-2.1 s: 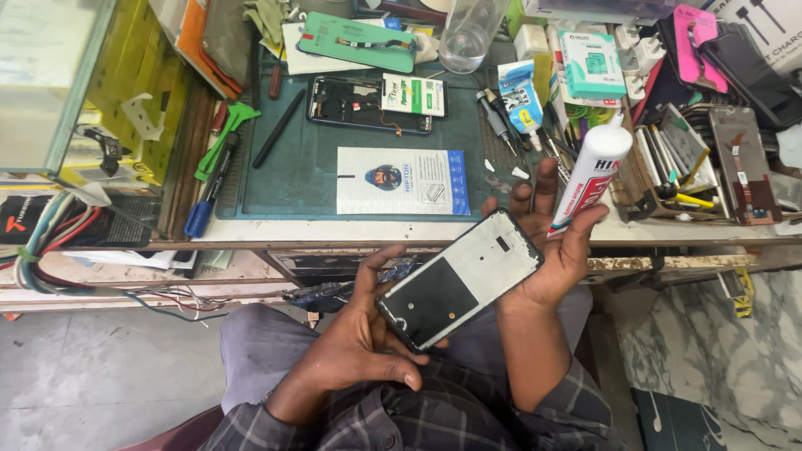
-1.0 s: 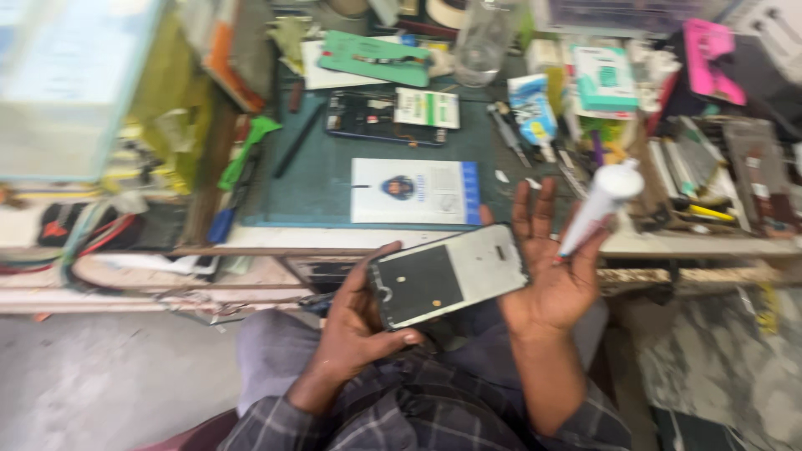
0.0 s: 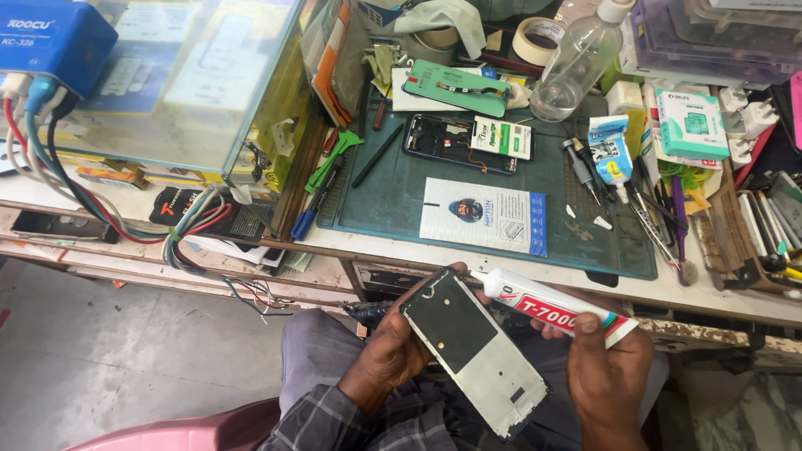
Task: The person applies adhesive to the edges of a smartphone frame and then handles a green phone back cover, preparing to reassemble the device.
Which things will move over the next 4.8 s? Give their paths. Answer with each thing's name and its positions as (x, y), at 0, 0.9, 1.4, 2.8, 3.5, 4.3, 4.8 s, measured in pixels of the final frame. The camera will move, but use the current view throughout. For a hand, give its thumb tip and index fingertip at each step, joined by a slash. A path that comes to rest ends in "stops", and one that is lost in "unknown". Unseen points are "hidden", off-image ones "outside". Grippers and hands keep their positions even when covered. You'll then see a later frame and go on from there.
black and silver phone frame: (474, 352) (477, 353) (479, 353) (474, 361) (490, 238) (493, 220) (492, 217)
T-7000 glue tube: (558, 309) (534, 314) (537, 313) (548, 271) (626, 283) (561, 297) (473, 304)
left hand: (395, 316)/(463, 269) (402, 328)/(462, 276) (405, 326)/(466, 276) (395, 321)/(470, 276) (454, 254)/(441, 184) (450, 248)/(439, 184) (497, 319)/(504, 295)
right hand: (586, 317)/(564, 302) (556, 321)/(545, 302) (560, 319)/(550, 304) (571, 284)/(554, 275) (634, 314)/(622, 290) (562, 330)/(560, 296) (476, 341)/(480, 300)

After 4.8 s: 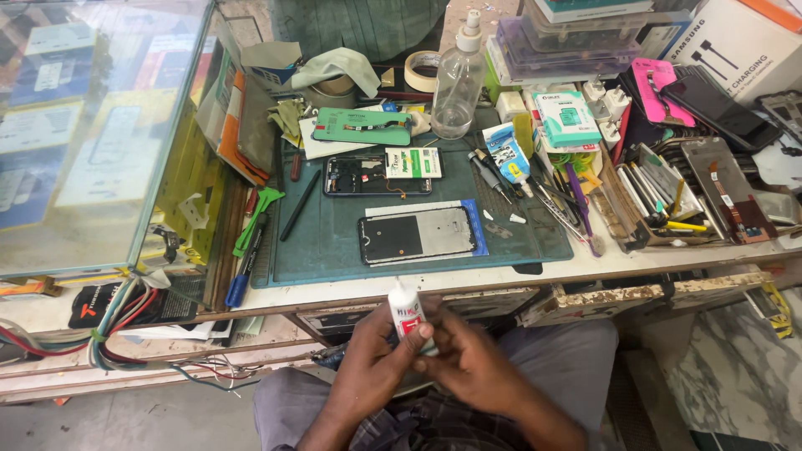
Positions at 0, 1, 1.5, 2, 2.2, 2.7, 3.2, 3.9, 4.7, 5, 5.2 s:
T-7000 glue tube: (410, 319) (402, 343) (403, 346) (403, 346) (402, 346) (402, 347) (401, 348) (402, 350) (416, 364) stops
small white glue cap: hidden (459, 306) (456, 310) (456, 311) (456, 313) (457, 317) (457, 315) (457, 321) (452, 335) (451, 340) (450, 344)
left hand: (429, 328)/(433, 304) (420, 356)/(410, 330) (421, 358)/(412, 329) (421, 359)/(410, 330) (421, 359)/(412, 331) (416, 360)/(403, 329) (420, 362)/(409, 329) (418, 364)/(408, 329) (428, 385)/(418, 345) stops
right hand: (423, 354)/(420, 314) (460, 315)/(451, 301) (456, 319)/(446, 305) (457, 319)/(448, 307) (457, 320)/(448, 309) (456, 324)/(446, 313) (458, 321)/(447, 314) (454, 327)/(444, 318) (439, 346)/(452, 345) (439, 348)/(454, 348) (447, 347)/(454, 345)

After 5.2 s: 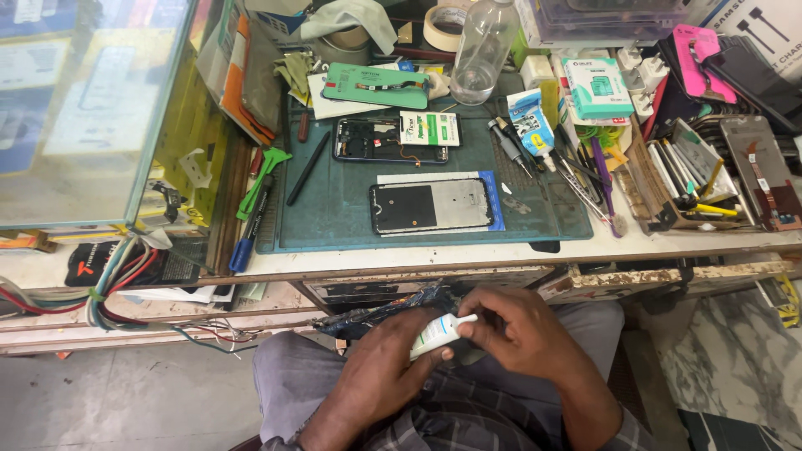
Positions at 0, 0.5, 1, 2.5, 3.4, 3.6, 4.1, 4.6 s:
T-7000 glue tube: (434, 335) (584, 126) (547, 105) stops
green phone panel with flex cable: (375, 86) (375, 86) (375, 86) (375, 86) (367, 82) (363, 71) (388, 249) (334, 324)
left hand: (448, 356)/(436, 319) (420, 329)/(414, 290) (307, 293)/(377, 259) (355, 315)/(361, 330) (352, 325)/(366, 326) (344, 318)/(366, 321) (406, 319)/(367, 214) (290, 332)/(311, 261)
right hand: (465, 323)/(472, 322) (629, 163)/(634, 166) (583, 118)/(596, 112) (451, 132)/(454, 112) (394, 118)/(380, 52) (390, 109)/(378, 30) (413, 306)/(417, 215) (395, 409)/(390, 316)

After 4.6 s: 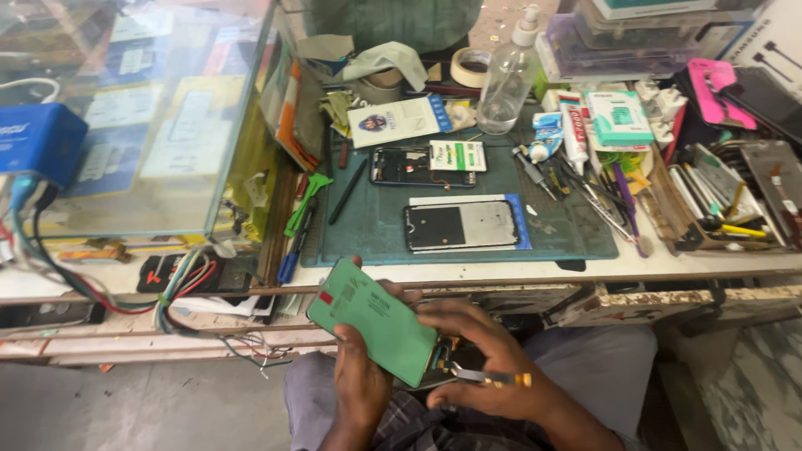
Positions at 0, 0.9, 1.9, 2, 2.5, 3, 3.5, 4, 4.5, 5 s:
green phone panel with flex cable: (373, 322) (393, 310) (420, 340) (420, 343) (423, 351) (418, 353) (416, 349) (374, 344) (247, 325) (286, 327)
left hand: (336, 326)/(352, 265) (345, 315)/(374, 240) (370, 300)/(445, 302) (376, 301)/(448, 315) (388, 306)/(445, 313) (384, 308)/(444, 309) (383, 307)/(445, 314) (328, 312)/(405, 308) (257, 312)/(284, 264) (298, 324)/(263, 257)
right hand: (429, 406)/(424, 318) (425, 307)/(418, 285) (404, 280)/(394, 256) (405, 284)/(393, 261) (409, 291)/(398, 273) (407, 288)/(406, 271) (411, 293)/(413, 272) (418, 277)/(417, 268) (404, 365)/(402, 358) (407, 325)/(401, 338)

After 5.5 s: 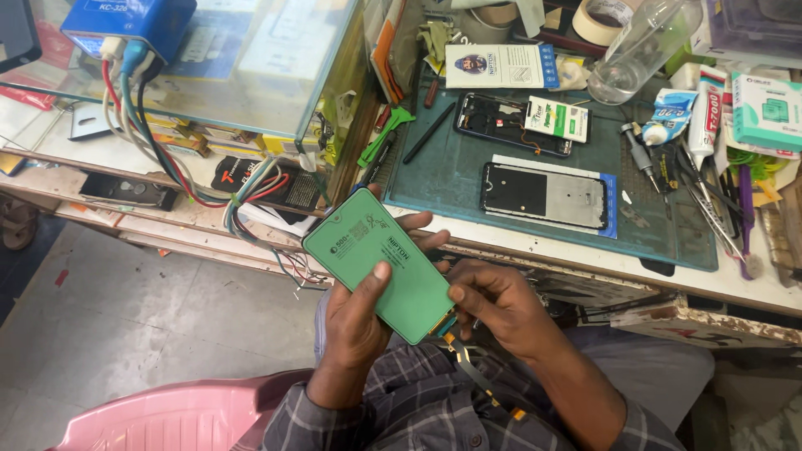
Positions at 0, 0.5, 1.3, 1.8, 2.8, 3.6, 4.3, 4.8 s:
green phone panel with flex cable: (378, 266) (378, 267) (384, 285) (382, 283) (385, 283) (386, 286) (393, 281) (386, 275)
left hand: (380, 261)/(372, 194) (420, 277)/(437, 242) (426, 274)/(433, 233) (425, 275)/(438, 247) (429, 276)/(435, 238) (430, 278)/(435, 238) (435, 280)/(442, 239) (427, 271)/(434, 233)
right hand: (455, 289)/(445, 302) (494, 276)/(478, 265) (480, 284)/(474, 271) (481, 283)/(474, 269) (484, 287)/(477, 271) (482, 290)/(474, 275) (476, 296)/(472, 283) (477, 311)/(480, 304)

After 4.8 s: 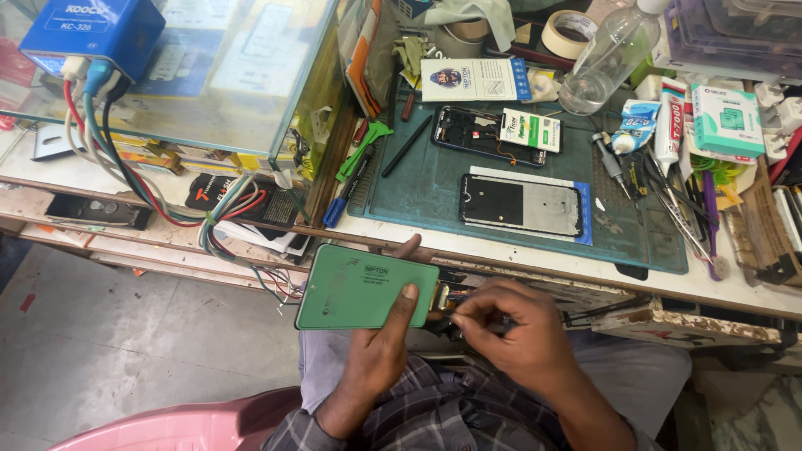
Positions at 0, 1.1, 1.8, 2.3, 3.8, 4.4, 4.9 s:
green phone panel with flex cable: (367, 289) (393, 259) (449, 241) (456, 234) stops
left hand: (408, 284)/(414, 245) (462, 271)/(490, 211) (491, 251)/(527, 219) (492, 241)/(526, 218) (492, 236)/(525, 223) (492, 240)/(527, 230) (485, 234)/(520, 229)
right hand: (459, 322)/(462, 315) (469, 339)/(468, 329) (519, 295)/(502, 286) (522, 301)/(500, 304) (508, 286)/(497, 293) stops

